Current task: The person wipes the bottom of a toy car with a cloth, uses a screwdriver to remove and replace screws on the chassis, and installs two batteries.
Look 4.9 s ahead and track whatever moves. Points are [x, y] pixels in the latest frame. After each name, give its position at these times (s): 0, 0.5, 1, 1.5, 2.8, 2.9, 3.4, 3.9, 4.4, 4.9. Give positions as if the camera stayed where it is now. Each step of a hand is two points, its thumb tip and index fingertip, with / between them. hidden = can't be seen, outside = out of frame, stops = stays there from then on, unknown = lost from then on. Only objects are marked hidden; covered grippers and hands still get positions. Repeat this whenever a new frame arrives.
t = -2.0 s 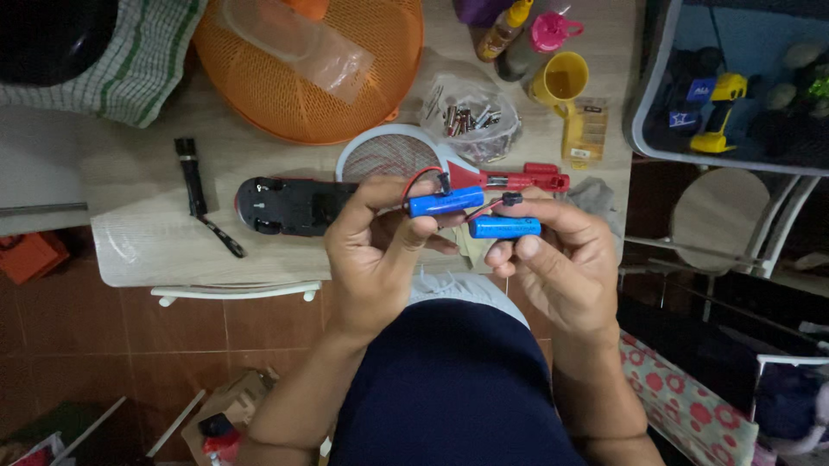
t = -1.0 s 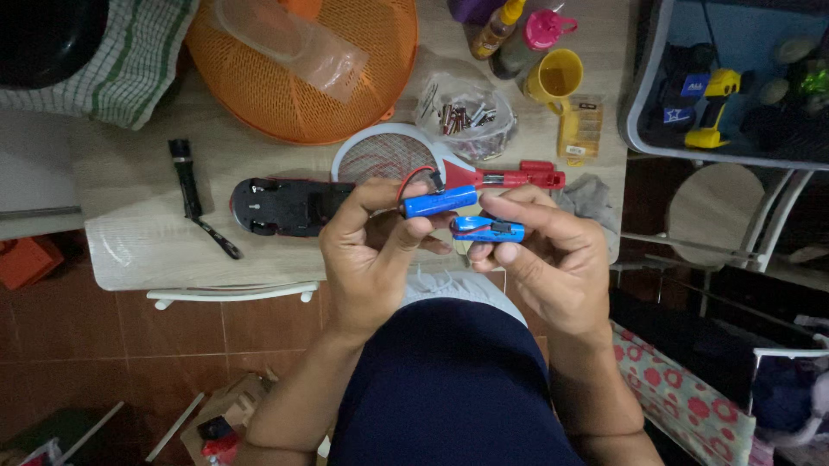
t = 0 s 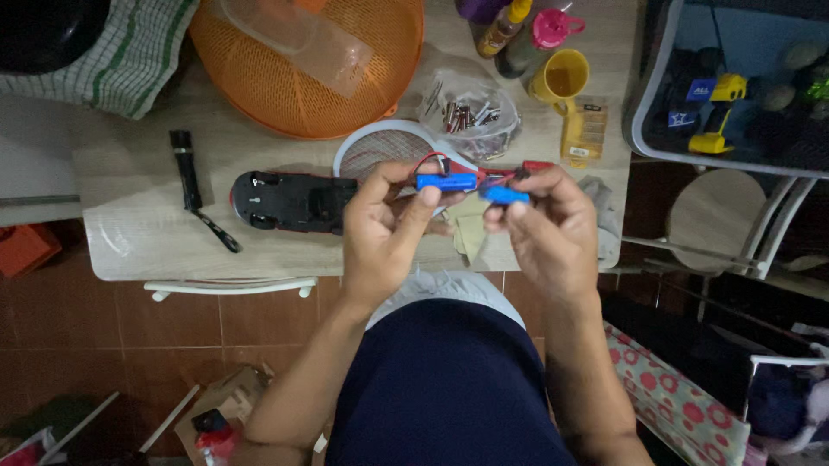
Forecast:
red and black toy car: [306, 203] [306, 203] [306, 203] [306, 203] [306, 203] [306, 203] [299, 191] [296, 220] [280, 247] [282, 243]
dark blue battery with wire: [446, 181] [415, 184] [404, 198] [389, 231] hidden hidden hidden hidden hidden hidden
light blue battery with wire: [505, 195] [516, 136] [488, 159] [462, 119] [417, 131] stops
left hand: [432, 195]/[432, 172] [391, 177]/[401, 183] [388, 190]/[393, 189] [385, 199]/[388, 200] [326, 240]/[330, 240] [325, 233]/[326, 231] [314, 211]/[304, 204] [273, 267]/[271, 231] [248, 316]/[245, 290] [249, 307]/[247, 290]
right hand: [514, 207]/[519, 188] [523, 151]/[531, 146] [492, 169]/[494, 162] [477, 127]/[473, 114] [370, 183]/[378, 178] [351, 187]/[364, 180] [340, 212]/[360, 206] [343, 255]/[345, 220] [345, 286]/[336, 249] [337, 285]/[330, 246]

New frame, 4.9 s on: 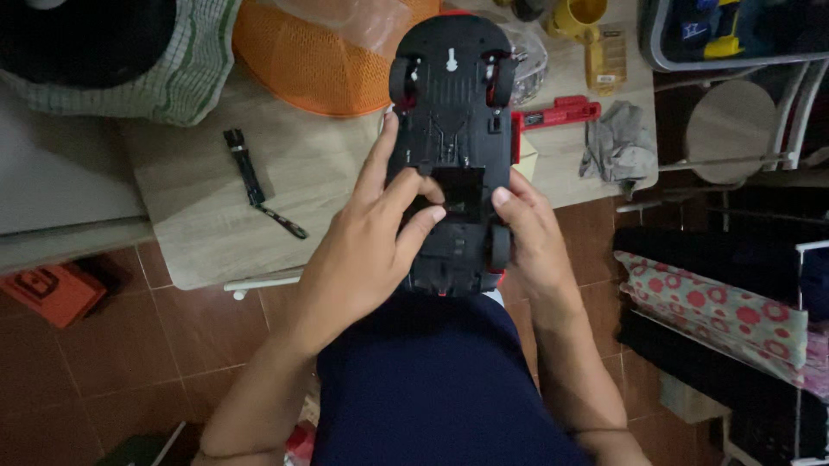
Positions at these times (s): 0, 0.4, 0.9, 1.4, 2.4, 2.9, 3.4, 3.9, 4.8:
red and black toy car: [449, 155] [442, 154] [407, 194] [404, 232] [396, 185] [400, 173] [397, 176] [400, 171] [411, 173]
left hand: [439, 215]/[428, 204] [436, 234]/[440, 205] [406, 266]/[398, 249] [402, 276]/[398, 265] [402, 263]/[395, 244] [404, 266]/[398, 246] [403, 279]/[398, 251] [400, 276]/[394, 250] [404, 284]/[399, 252]
right hand: [496, 192]/[469, 167] [496, 194]/[468, 164] [471, 218]/[438, 199] [485, 252]/[459, 214] [460, 253]/[447, 190] [462, 255]/[450, 221] [457, 264]/[446, 237] [470, 249]/[459, 232] [458, 269]/[465, 242]

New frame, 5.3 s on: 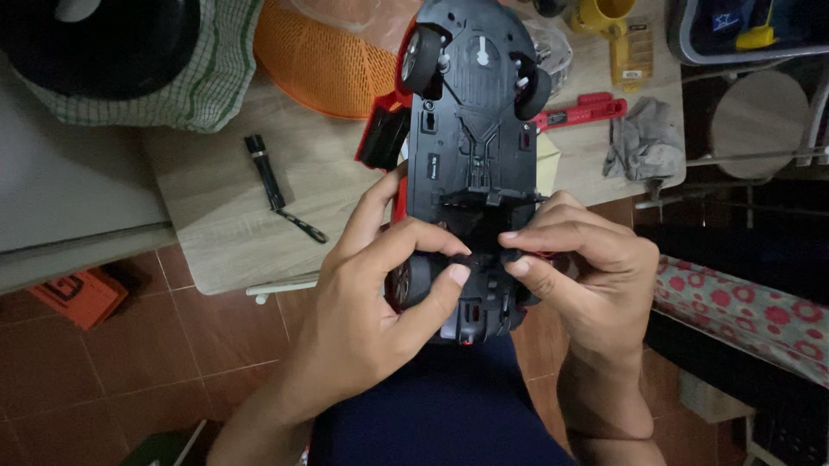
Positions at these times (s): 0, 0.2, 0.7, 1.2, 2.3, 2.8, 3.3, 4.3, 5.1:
right hand: [504, 263]/[509, 236] [500, 265]/[508, 235] [492, 264]/[501, 232] [492, 267]/[502, 235] [492, 263]/[499, 243] [565, 246]/[545, 242] [568, 238]/[544, 231] [555, 251]/[531, 242] [542, 270]/[538, 240]

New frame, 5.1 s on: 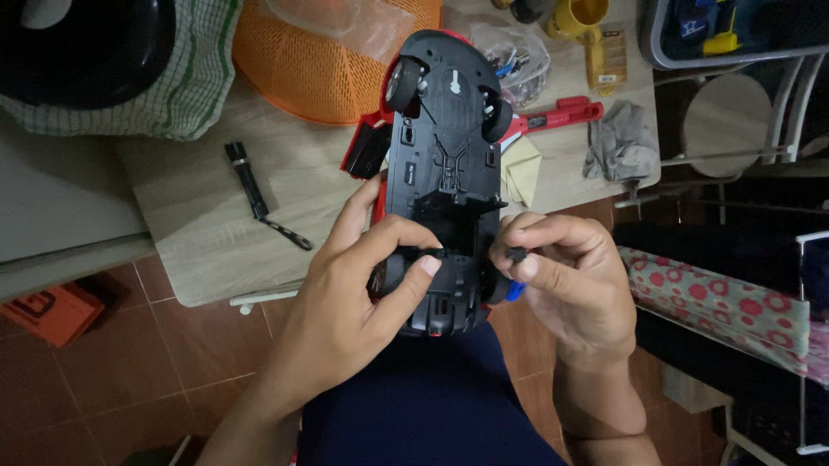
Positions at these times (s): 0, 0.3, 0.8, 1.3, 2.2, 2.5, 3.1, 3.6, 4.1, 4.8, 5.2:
red and black toy car: [443, 179] [445, 178] [444, 180] [442, 172] [451, 164] [436, 172] [430, 147] [414, 160] [418, 162] [411, 169] [407, 163]
dark blue battery with wire: [516, 290] hidden hidden hidden hidden [493, 241] [497, 216] [462, 214] [446, 234] stops
left hand: [433, 265]/[431, 250] [436, 266]/[433, 245] [441, 270]/[439, 247] [443, 268]/[439, 242] [444, 268]/[440, 246] [422, 254]/[416, 236] [438, 252]/[388, 171] [449, 274]/[350, 147] [430, 229]/[349, 149] [414, 225]/[354, 149] [413, 227]/[344, 145]
right hand: [524, 269]/[518, 239] [502, 259]/[501, 236] [474, 268]/[466, 241] [471, 267]/[466, 237] [468, 263]/[465, 242] [467, 268]/[461, 227] [481, 223]/[490, 199] [474, 216]/[481, 203] [463, 219]/[482, 204] [467, 235]/[467, 204] [457, 253]/[455, 207]

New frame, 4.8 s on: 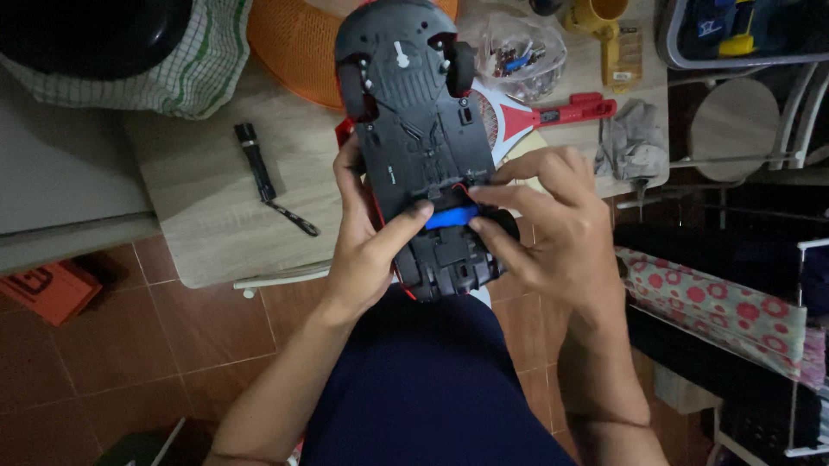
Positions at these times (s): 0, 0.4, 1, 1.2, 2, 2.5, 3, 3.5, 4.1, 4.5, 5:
dark blue battery with wire: [451, 216] [448, 218] [437, 204] [437, 208] [455, 212] [449, 203] [440, 198] [443, 199] [434, 207] hidden hidden
left hand: [422, 209]/[366, 130] [421, 211]/[357, 124] [413, 200]/[368, 124] [417, 203]/[365, 124] [430, 216]/[374, 126] [422, 205]/[367, 124] [425, 208]/[372, 127] [424, 207]/[361, 125] [437, 226]/[360, 121] [433, 229]/[354, 118] [431, 232]/[356, 126]
right hand: [475, 222]/[478, 189] [464, 239]/[465, 193] [454, 201]/[466, 188] [455, 217]/[459, 202] [469, 206]/[468, 168] [467, 208]/[451, 172] [462, 191]/[477, 166] [469, 211]/[485, 189] [457, 222]/[457, 204] [450, 222]/[452, 204] [457, 236]/[449, 214]

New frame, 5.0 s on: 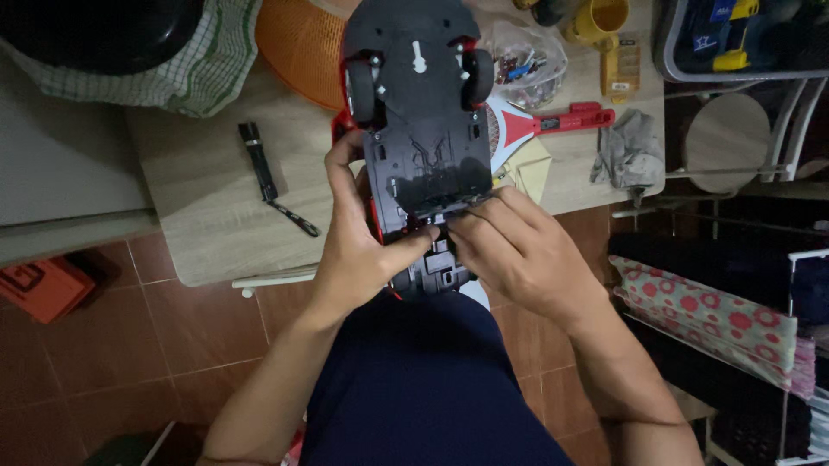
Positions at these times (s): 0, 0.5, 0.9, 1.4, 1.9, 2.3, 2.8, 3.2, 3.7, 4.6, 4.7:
red and black toy car: [425, 148] [416, 139] [418, 171] [407, 155] [422, 206] [421, 190] [422, 187] [426, 182] [423, 190] [432, 175] [430, 173]
dark blue battery with wire: hidden hidden hidden [445, 226] [441, 243] [438, 253] [438, 252] [439, 250] [439, 249] [447, 241] hidden
left hand: [435, 233]/[364, 126] [404, 186]/[371, 146] [415, 243]/[391, 238] [409, 231]/[419, 214] [421, 260]/[422, 240] [424, 263]/[422, 238] [430, 257]/[427, 231] [429, 256]/[425, 236] [425, 261]/[415, 248] [430, 249]/[427, 229] [429, 251]/[428, 230]
right hand: [461, 237]/[454, 215] [428, 201]/[420, 184] [442, 243]/[450, 238] [433, 232]/[438, 213] [438, 259]/[443, 243] [445, 256]/[446, 235] [445, 251]/[450, 235] [446, 249]/[449, 231] [452, 248]/[463, 236] [455, 248]/[452, 231] [451, 252]/[452, 234]

